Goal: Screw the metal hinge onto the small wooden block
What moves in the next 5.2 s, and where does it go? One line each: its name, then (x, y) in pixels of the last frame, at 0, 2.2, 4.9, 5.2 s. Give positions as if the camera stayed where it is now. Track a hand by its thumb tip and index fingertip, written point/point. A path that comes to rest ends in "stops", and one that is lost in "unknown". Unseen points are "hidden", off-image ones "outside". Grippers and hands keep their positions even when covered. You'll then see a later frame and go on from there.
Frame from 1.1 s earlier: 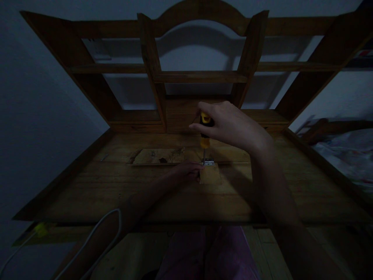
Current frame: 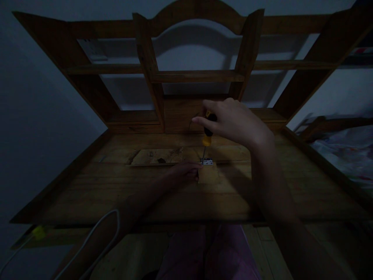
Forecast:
yellow and black screwdriver: (207, 136) (205, 136) (251, 102) (261, 100)
right hand: (197, 121)/(202, 117) (197, 125)/(196, 116) (269, 65)/(258, 52) (280, 61)/(282, 50)

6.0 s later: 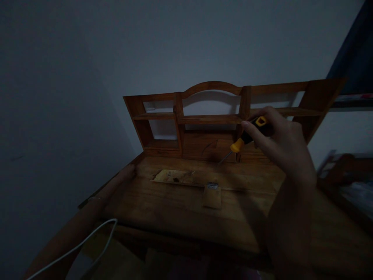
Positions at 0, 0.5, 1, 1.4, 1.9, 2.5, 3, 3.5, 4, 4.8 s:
yellow and black screwdriver: (241, 142) (239, 143) (245, 142) (246, 142) (247, 142) (243, 155) (229, 161) (221, 162) stops
right hand: (244, 126)/(250, 119) (240, 129)/(246, 121) (248, 124)/(255, 119) (251, 124)/(253, 119) (253, 124)/(255, 118) (239, 143)/(242, 139) (224, 155)/(230, 151) (218, 154)/(223, 150) (217, 154)/(221, 149) (216, 154)/(220, 149)

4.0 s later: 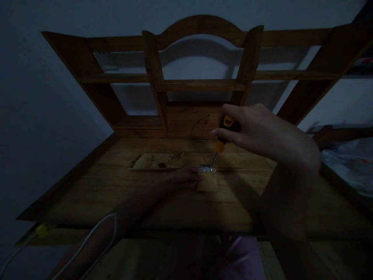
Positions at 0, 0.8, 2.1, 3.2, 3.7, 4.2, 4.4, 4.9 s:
yellow and black screwdriver: (221, 143) (221, 143) (213, 142) stops
right hand: (216, 132)/(220, 126) (215, 132)/(219, 125) (210, 130)/(207, 128) (208, 128)/(202, 122) (210, 128)/(202, 123) (205, 127)/(201, 125) (211, 131)/(204, 127) (208, 130)/(206, 127)

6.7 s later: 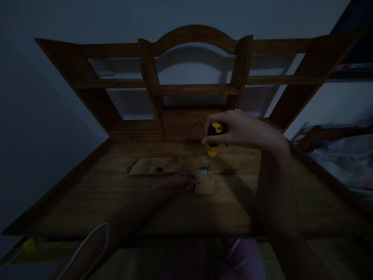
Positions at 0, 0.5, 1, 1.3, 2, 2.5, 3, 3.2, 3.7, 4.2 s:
right hand: (205, 142)/(209, 137) (205, 135)/(218, 133) (206, 143)/(203, 140) (201, 143)/(202, 140) (203, 137)/(203, 131) (197, 134)/(202, 128) (198, 136)/(202, 128) (209, 142)/(201, 128) (210, 140)/(203, 129) (212, 138)/(206, 126)

